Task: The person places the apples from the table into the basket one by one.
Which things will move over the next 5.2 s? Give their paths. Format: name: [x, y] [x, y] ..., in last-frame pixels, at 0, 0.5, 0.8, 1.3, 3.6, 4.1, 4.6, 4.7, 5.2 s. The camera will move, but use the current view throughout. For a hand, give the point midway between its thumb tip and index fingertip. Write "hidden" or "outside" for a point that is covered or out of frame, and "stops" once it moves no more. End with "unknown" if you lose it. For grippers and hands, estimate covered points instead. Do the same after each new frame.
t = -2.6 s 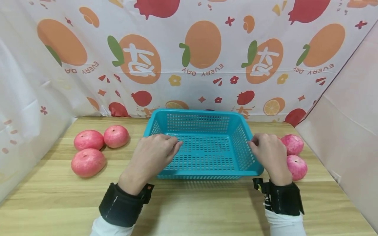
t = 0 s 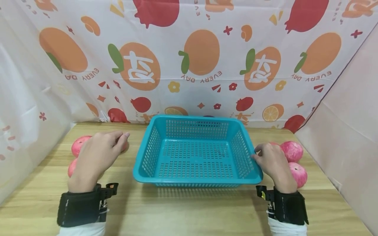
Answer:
pinkish-red apple: [84, 169] [84, 169] [84, 169] [84, 169] hidden hidden [82, 163] [83, 162] [95, 151]
left hand: [116, 140] [105, 136] [102, 139] [97, 141] unknown

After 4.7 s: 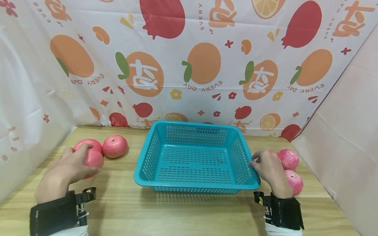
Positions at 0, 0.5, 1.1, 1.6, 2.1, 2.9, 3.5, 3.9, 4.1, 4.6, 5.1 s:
pinkish-red apple: [89, 163] [101, 152] [106, 153] [116, 145] [132, 138] [148, 134] [154, 132] [156, 130] [158, 130] [165, 129] [168, 129]
left hand: [86, 158] [96, 150] [101, 151] [109, 145] [126, 137] [142, 134] [148, 132] [151, 131] [152, 131] [158, 130] [162, 129]

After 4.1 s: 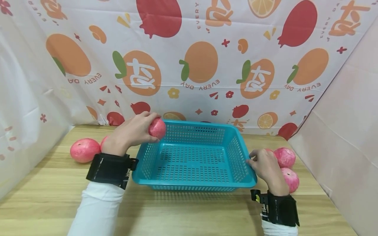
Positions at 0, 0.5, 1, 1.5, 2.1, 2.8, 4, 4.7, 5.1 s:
pinkish-red apple: [155, 129] [163, 128] [166, 128] [167, 129] [169, 130] [169, 134] [168, 140] [169, 144] [170, 145]
left hand: [149, 130] [156, 130] [159, 129] [160, 129] [163, 129] [163, 134] [162, 139] [163, 141] [164, 142]

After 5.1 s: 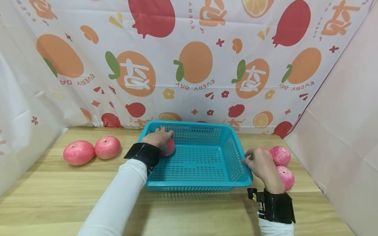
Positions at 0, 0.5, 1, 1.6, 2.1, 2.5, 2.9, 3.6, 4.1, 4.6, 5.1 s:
left hand: [160, 142] [159, 142] [159, 142] [159, 143] [164, 134] [166, 129] [161, 127] [154, 125] [146, 127] [139, 125] [133, 123]

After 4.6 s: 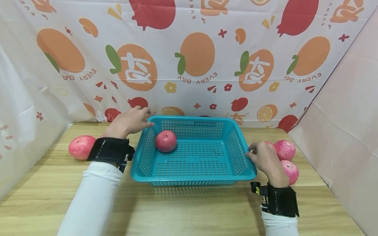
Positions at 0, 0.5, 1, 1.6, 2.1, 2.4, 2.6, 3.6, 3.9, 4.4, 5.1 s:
left hand: [141, 120] [135, 118] [128, 119] [122, 124] [119, 130] [117, 132] [115, 133] [113, 143] [112, 144] [117, 143] [117, 144]

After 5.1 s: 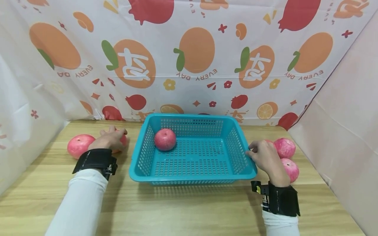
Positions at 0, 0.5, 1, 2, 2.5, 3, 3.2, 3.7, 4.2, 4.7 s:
pinkish-red apple: [115, 141] [116, 141] [119, 141] [122, 132] [123, 126] [124, 121] [124, 119] [127, 115] [132, 112] [135, 109]
left hand: [115, 143] [115, 143] [118, 141] [116, 129] [118, 124] [119, 119] [119, 116] [121, 113] [125, 109] [129, 107]

